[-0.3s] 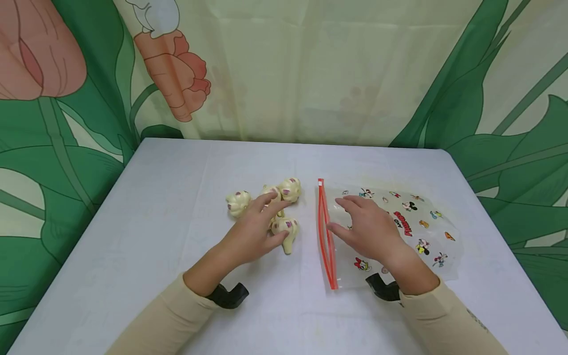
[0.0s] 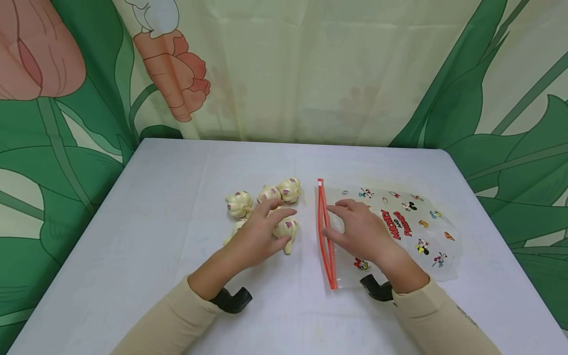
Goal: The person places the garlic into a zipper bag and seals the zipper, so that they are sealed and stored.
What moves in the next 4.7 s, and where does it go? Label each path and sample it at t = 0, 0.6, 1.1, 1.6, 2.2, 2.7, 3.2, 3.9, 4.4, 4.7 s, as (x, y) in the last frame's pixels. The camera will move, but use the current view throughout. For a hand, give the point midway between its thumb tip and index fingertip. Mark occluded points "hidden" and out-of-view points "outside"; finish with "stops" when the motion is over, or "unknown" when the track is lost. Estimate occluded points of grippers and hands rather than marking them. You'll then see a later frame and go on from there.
clear cartoon-printed bag with red zipper: (389, 235) (389, 235) (390, 233) (393, 231) (396, 225) (396, 219) (389, 217) (383, 216) (377, 211) (372, 208)
left hand: (295, 226) (299, 228) (298, 229) (303, 232) (324, 245) (337, 234) (331, 235) (329, 235) (328, 234) (333, 234)
right hand: (329, 221) (322, 227) (327, 224) (341, 217) (350, 211) (348, 214) (358, 212) (370, 212) (385, 206) (386, 205)

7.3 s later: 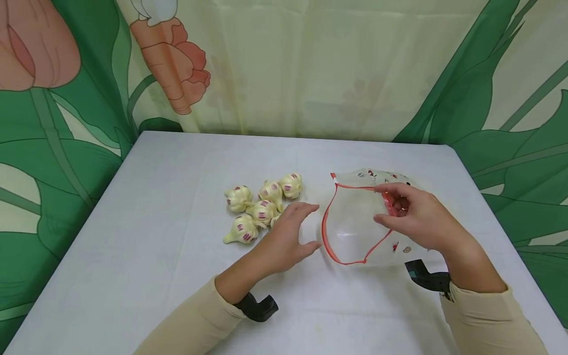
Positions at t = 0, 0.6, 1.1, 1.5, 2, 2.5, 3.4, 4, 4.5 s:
clear cartoon-printed bag with red zipper: (380, 217) (379, 217) (379, 217) (379, 218) (377, 217) (369, 212) (363, 211) stops
white garlic bulb with purple marks: (286, 226) (286, 226) (293, 238) (294, 241) (312, 229) (327, 226) (332, 234) (338, 228) (338, 228)
left hand: (321, 226) (294, 227) (294, 236) (294, 240) (311, 230) (326, 225) (329, 231) (329, 231) (317, 226)
right hand: (379, 205) (376, 205) (375, 205) (374, 205) (371, 205) (361, 200) stops

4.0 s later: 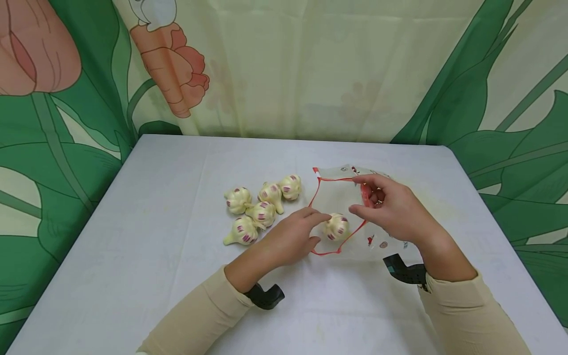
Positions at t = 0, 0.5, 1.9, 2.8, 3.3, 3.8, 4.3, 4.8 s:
white garlic bulb with purple marks: (243, 231) (243, 231) (244, 231) (246, 234) (264, 228) (284, 228) (302, 229) (316, 233)
left hand: (328, 231) (316, 227) (242, 228) (237, 235) (254, 231) (273, 230) (291, 233) (307, 237)

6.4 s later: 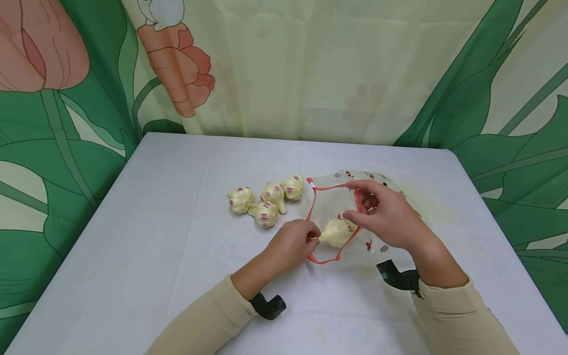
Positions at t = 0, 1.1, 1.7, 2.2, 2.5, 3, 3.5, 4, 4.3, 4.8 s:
white garlic bulb with purple marks: (336, 233) (347, 229) (345, 228) stops
white garlic bulb with purple marks: (265, 214) (265, 214) (265, 214) (265, 214) (265, 214) (265, 214) (270, 216) (271, 221) (273, 222) (278, 220)
left hand: (322, 242) (340, 235) (342, 234) (318, 228) (291, 218) (272, 216) (271, 218) (274, 220) (276, 222) (280, 221)

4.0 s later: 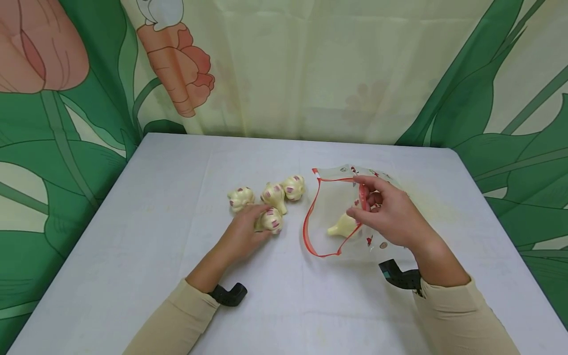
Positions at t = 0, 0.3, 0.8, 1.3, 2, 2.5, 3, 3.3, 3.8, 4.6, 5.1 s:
white garlic bulb with purple marks: (271, 221) (272, 222) (278, 221) (297, 222) (320, 229) (321, 232) (322, 231) (319, 232) (319, 232) (323, 232) (330, 227)
left hand: (274, 220) (276, 223) (280, 222) (300, 222) (324, 229) (324, 232) (321, 232) (306, 235) (302, 235) (309, 237) (318, 235)

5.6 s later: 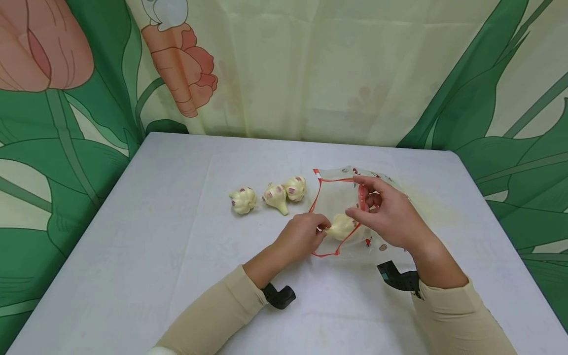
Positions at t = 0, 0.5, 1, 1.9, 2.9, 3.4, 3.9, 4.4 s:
left hand: (331, 233) (335, 230) (335, 226) (347, 229) (304, 225) (253, 203) (244, 198) (241, 199)

